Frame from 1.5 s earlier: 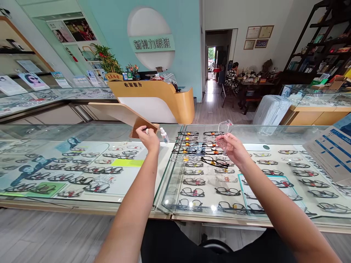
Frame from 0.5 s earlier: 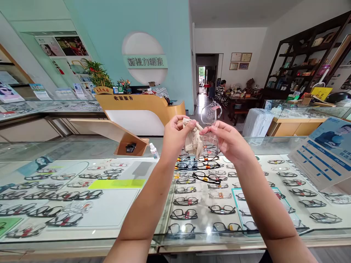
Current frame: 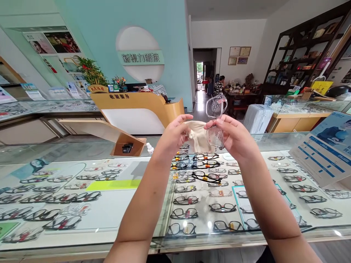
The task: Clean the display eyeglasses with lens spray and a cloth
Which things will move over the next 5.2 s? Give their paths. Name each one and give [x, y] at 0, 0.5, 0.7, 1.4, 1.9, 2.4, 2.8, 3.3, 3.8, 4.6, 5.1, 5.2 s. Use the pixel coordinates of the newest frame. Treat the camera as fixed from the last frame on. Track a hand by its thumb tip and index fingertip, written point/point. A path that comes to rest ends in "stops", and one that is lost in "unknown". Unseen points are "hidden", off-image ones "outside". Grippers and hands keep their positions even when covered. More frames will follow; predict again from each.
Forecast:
clear-framed eyeglasses: [216, 121] [218, 120] [216, 119] [215, 118] [214, 117] [214, 116] [211, 117] [210, 115] [209, 115] [211, 116] stops
beige cleaning cloth: [200, 137] [200, 146] [202, 140] [211, 148] [211, 144] [211, 144] [213, 144] [211, 141] [206, 140] [208, 141] [207, 143] [211, 143]
left hand: [194, 128]/[192, 118] [207, 129]/[197, 134] [206, 126]/[195, 132] [219, 133]/[210, 131] [219, 134]/[209, 128] [219, 137]/[215, 135] [222, 131]/[216, 128] [207, 122]/[212, 126] [216, 127]/[210, 124] [218, 131]/[213, 125] [209, 124]/[210, 127] [211, 125]/[212, 129]
right hand: [215, 119]/[219, 126] [218, 119]/[223, 125] [216, 118]/[222, 125] [216, 118]/[219, 126] [214, 120]/[217, 127] [216, 118]/[217, 124] [213, 119]/[215, 126] [216, 116]/[213, 126] [212, 117]/[211, 123] [215, 117]/[216, 127] [214, 118]/[212, 128] [217, 117]/[215, 126]

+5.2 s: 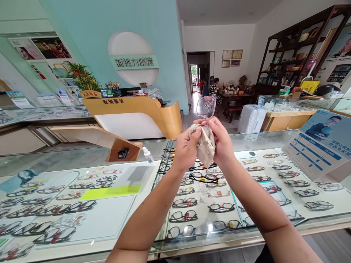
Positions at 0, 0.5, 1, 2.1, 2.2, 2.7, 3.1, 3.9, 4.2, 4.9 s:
clear-framed eyeglasses: [205, 118] [206, 117] [212, 116] [200, 133] [200, 133] [201, 136] [200, 135] [196, 127] [193, 131] [200, 124]
beige cleaning cloth: [205, 144] [203, 142] [198, 134] [188, 133] [188, 132] [188, 138] [193, 143] [185, 132] [184, 127] [194, 128]
left hand: [203, 127]/[206, 130] [213, 134]/[208, 126] [187, 119]/[199, 126] [188, 121]/[190, 130] [194, 127]/[194, 128] [189, 124]/[192, 132] [201, 129]/[196, 128] [176, 115]/[185, 116] [173, 114]/[187, 114] [192, 121]/[202, 121]
right hand: [208, 119]/[207, 127] [208, 119]/[207, 125] [216, 114]/[212, 122] [201, 134]/[203, 142] [201, 133]/[203, 142] [200, 136]/[203, 144] [201, 139]/[200, 147] [195, 133]/[200, 138] [191, 143]/[190, 142] [200, 128]/[199, 133]

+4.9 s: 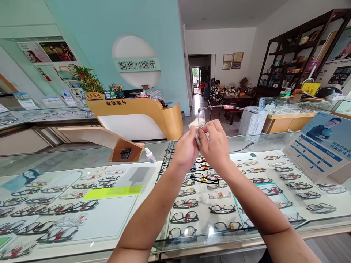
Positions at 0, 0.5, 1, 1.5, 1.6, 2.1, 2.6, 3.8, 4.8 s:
clear-framed eyeglasses: [202, 126] [240, 109] [218, 126] [215, 140] [215, 140] [192, 113] [194, 115] [199, 114] [195, 117]
beige cleaning cloth: [196, 129] [210, 142] [183, 139] [184, 144] [184, 144] [164, 137] [167, 138] [166, 138] [164, 137]
left hand: [194, 122]/[204, 122] [213, 132]/[217, 140] [203, 136]/[194, 130] [210, 145]/[198, 118] [209, 146]/[199, 120] [187, 124]/[160, 105] [188, 125]/[166, 109] [190, 124]/[173, 114] [189, 126]/[168, 110]
right hand: [202, 129]/[201, 134] [238, 112]/[237, 117] [222, 122]/[222, 132] [216, 135]/[221, 147] [215, 133]/[219, 146] [211, 132]/[221, 109] [210, 129]/[222, 111] [217, 124]/[223, 111] [210, 130]/[215, 120]

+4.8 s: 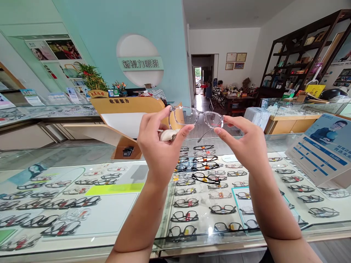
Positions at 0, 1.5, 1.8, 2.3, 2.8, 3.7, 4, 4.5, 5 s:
clear-framed eyeglasses: [200, 116] [200, 112] [201, 115] [207, 118] [208, 119] [206, 120] [203, 122] [210, 116] [184, 140]
beige cleaning cloth: [168, 135] [173, 133] [173, 136] [176, 137] [176, 137] [191, 150] [196, 152] [190, 156] [169, 166]
left hand: [193, 125]/[173, 108] [196, 124]/[170, 104] [199, 128]/[168, 107] [201, 129]/[173, 107] [205, 129]/[174, 105] [192, 116]/[201, 124] [198, 120]/[203, 133] [195, 127]/[201, 137] unknown
right hand: [214, 129]/[219, 120] [222, 125]/[232, 99] [234, 114]/[228, 107] [241, 113]/[230, 106] [239, 113]/[231, 112] [211, 133]/[209, 122] [210, 135]/[205, 133] [213, 131]/[214, 133] [188, 146]/[189, 147]

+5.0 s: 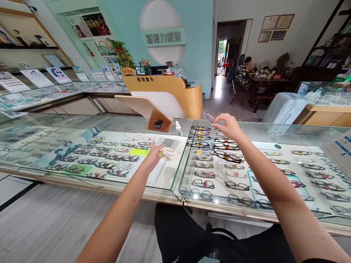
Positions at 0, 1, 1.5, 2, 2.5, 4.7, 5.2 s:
clear-framed eyeglasses: [210, 118] [200, 123] stops
beige cleaning cloth: [193, 141] [163, 150] [164, 149] [170, 138] stops
right hand: [213, 124]/[214, 125] [200, 125]/[201, 122] [218, 131]/[220, 133] [265, 180]/[264, 177] [265, 189]/[265, 179] stops

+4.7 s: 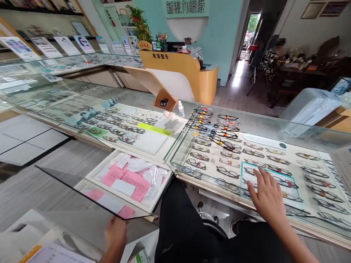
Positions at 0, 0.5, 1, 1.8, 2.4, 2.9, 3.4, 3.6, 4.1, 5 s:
bunch of black-framed eyeglasses: [224, 142] [224, 142] [224, 142] [227, 141] [228, 142] [221, 145] [129, 193] [147, 172] [168, 151] [170, 151]

